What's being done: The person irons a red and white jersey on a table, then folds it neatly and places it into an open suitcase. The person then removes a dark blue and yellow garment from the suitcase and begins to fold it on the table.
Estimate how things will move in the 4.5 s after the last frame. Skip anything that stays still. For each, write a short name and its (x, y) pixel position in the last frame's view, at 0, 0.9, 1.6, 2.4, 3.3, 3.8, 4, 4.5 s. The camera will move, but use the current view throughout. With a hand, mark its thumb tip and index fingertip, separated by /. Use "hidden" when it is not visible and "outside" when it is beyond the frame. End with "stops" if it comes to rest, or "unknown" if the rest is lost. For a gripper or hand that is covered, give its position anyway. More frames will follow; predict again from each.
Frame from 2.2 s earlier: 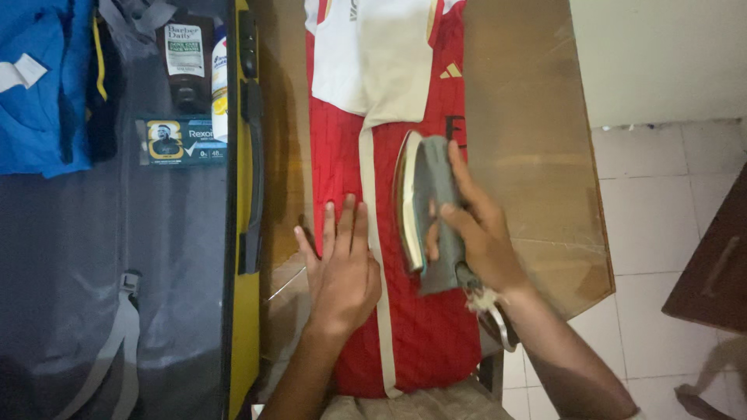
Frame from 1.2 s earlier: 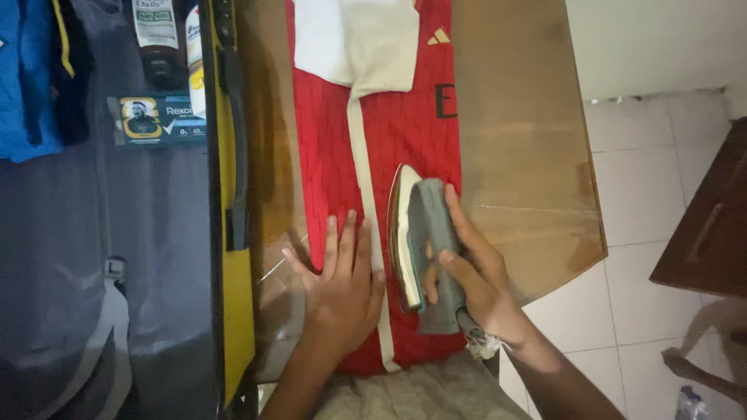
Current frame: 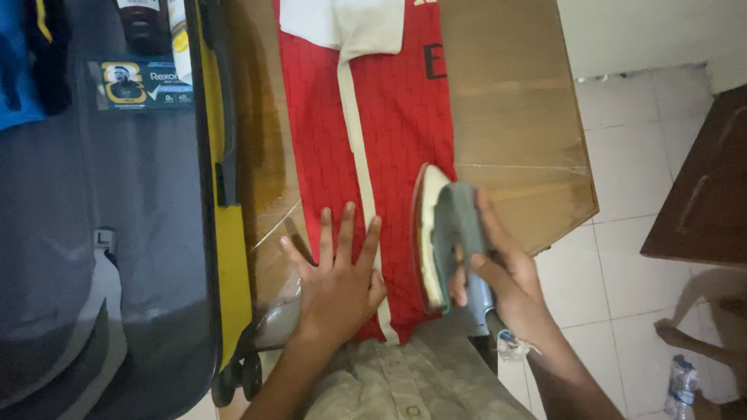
gray clothes iron: (452, 247) (426, 203) (417, 173) (412, 144) (456, 94) outside outside outside
left hand: (374, 273)/(374, 218) (373, 279)/(368, 222) (375, 252)/(368, 234) (357, 170)/(361, 149) (339, 26)/outside (341, 37)/outside (339, 46)/outside (339, 42)/outside
right hand: (471, 263)/(478, 199) (442, 203)/(443, 131) (439, 170)/(435, 98) (427, 135)/(426, 64) (471, 84)/(484, 9) outside outside outside

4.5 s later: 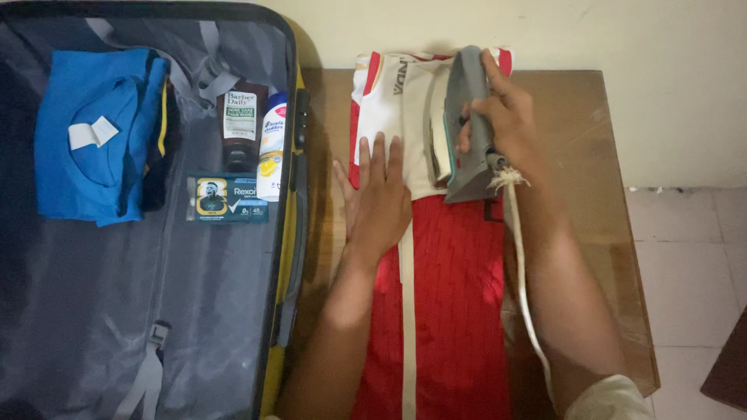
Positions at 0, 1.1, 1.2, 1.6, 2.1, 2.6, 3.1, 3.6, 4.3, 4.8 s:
gray clothes iron: (463, 125) (495, 127) (493, 131) (505, 125) (514, 131) (531, 127) (482, 131) (499, 129) (596, 66) (592, 60)
right hand: (479, 107)/(485, 49) (513, 108)/(510, 50) (511, 109)/(509, 54) (525, 103)/(531, 49) (533, 111)/(530, 56) (552, 105)/(553, 50) (497, 111)/(494, 59) (518, 106)/(520, 52) (590, 79)/(614, 55) (574, 90)/(617, 56)

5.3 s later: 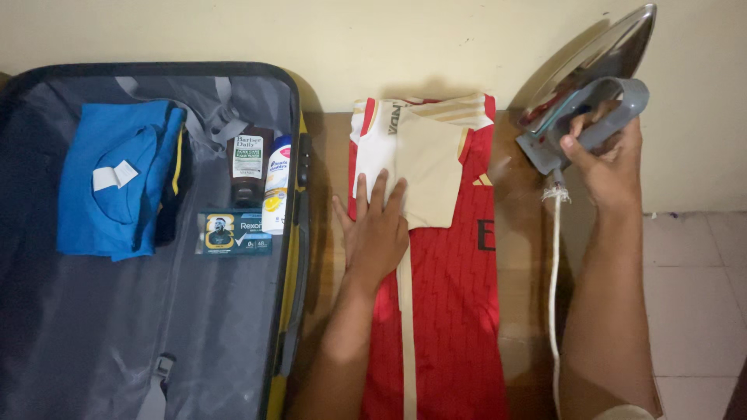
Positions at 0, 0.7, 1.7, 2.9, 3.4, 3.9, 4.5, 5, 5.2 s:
gray clothes iron: (584, 102) (582, 120) (564, 163) stops
red and white jersey: (428, 262) (428, 262) (428, 262) (428, 262) (434, 270) (424, 243) stops
left hand: (400, 218)/(401, 181) (398, 218)/(401, 183) (401, 271)/(393, 241) outside outside (374, 402)/(384, 368) (377, 361)/(395, 354) (368, 356)/(353, 322) (372, 364)/(360, 333)
right hand: (562, 142)/(593, 112) (542, 165)/(559, 158) (495, 341)/(492, 305) outside outside (520, 398)/(498, 347) (493, 347)/(485, 318) (496, 343)/(512, 299) (496, 350)/(503, 313)

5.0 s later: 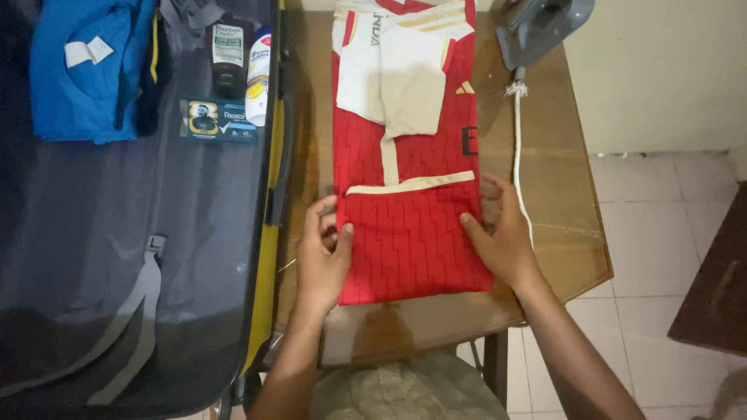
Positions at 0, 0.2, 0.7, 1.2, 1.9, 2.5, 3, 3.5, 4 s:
red and white jersey: (407, 154) (409, 153) (409, 154) (411, 157) (412, 179) (421, 198) (412, 174) stops
left hand: (349, 225)/(335, 197) (352, 233)/(342, 205) (387, 265)/(369, 217) (387, 317)/(388, 248) (363, 324)/(378, 306) (371, 249)/(359, 222) (356, 185)/(337, 163) (371, 191)/(356, 156) (384, 200)/(369, 161)
right hand: (466, 217)/(484, 177) (465, 221)/(474, 185) (436, 244)/(438, 199) (450, 313)/(448, 249) (484, 324)/(476, 312) (490, 234)/(486, 218) (475, 174)/(473, 148) (465, 163)/(477, 131) (406, 220)/(422, 163)

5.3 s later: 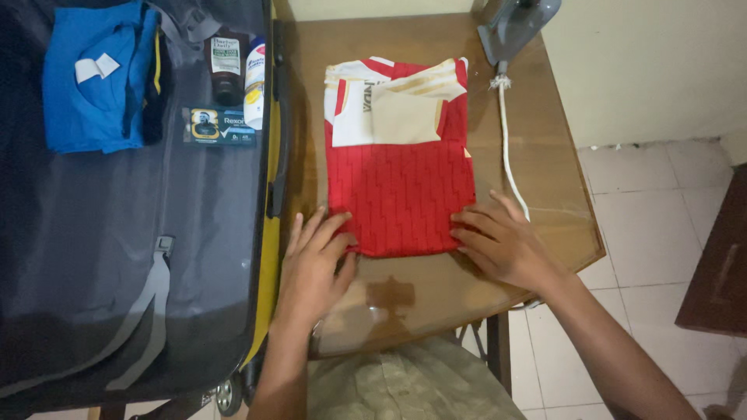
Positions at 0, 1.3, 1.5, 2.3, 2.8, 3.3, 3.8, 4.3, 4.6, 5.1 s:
red and white jersey: (399, 160) (418, 165) (418, 159) (413, 154) (410, 164) (416, 165) (413, 144) (409, 108) (407, 116) (406, 115)
left hand: (351, 255)/(352, 240) (354, 118)/(344, 102) (360, 101)/(348, 84) (399, 149)/(385, 114) (373, 151)/(326, 118) (358, 138)/(338, 119) (349, 118)/(336, 90) (340, 130)/(353, 120) (337, 139)/(352, 136) (356, 104)/(353, 84)
right hand: (464, 250)/(457, 234) (479, 122)/(475, 114) (475, 112)/(472, 108) (420, 163)/(431, 116) (435, 158)/(458, 116) (466, 140)/(472, 124) (471, 117)/(481, 84) (480, 141)/(461, 119) (472, 174)/(450, 157) (450, 166)/(444, 154)

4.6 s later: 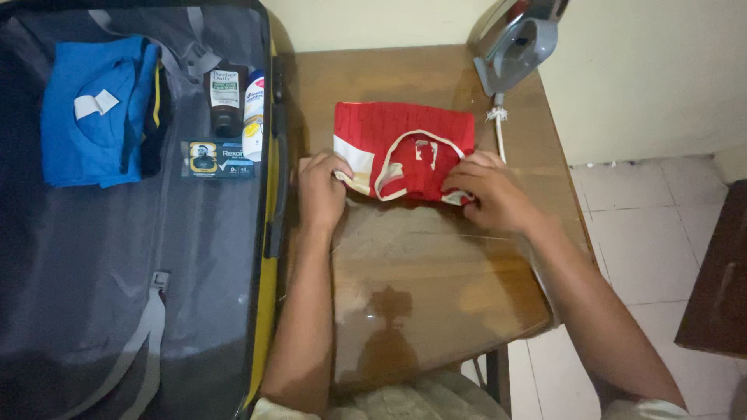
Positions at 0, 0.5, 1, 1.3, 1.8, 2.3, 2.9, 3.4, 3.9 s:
red and white jersey: (404, 150) (403, 149) (413, 147) (425, 161) (430, 168) (430, 171) (425, 175) (426, 175) (428, 180)
left hand: (335, 174)/(349, 171) (353, 139)/(350, 119) (360, 137)/(354, 133) (366, 156)/(352, 178) (376, 139)/(374, 133) (397, 113)/(398, 97) (363, 152)/(352, 151) (373, 145)/(366, 142) (366, 153)/(358, 150)
right hand: (470, 205)/(449, 190) (449, 198)/(442, 187) (484, 166)/(465, 154) (461, 183)/(458, 160) (444, 211)/(454, 159) (445, 246)/(438, 221) (502, 175)/(474, 161) (483, 174)/(500, 173) (487, 181)/(508, 190)

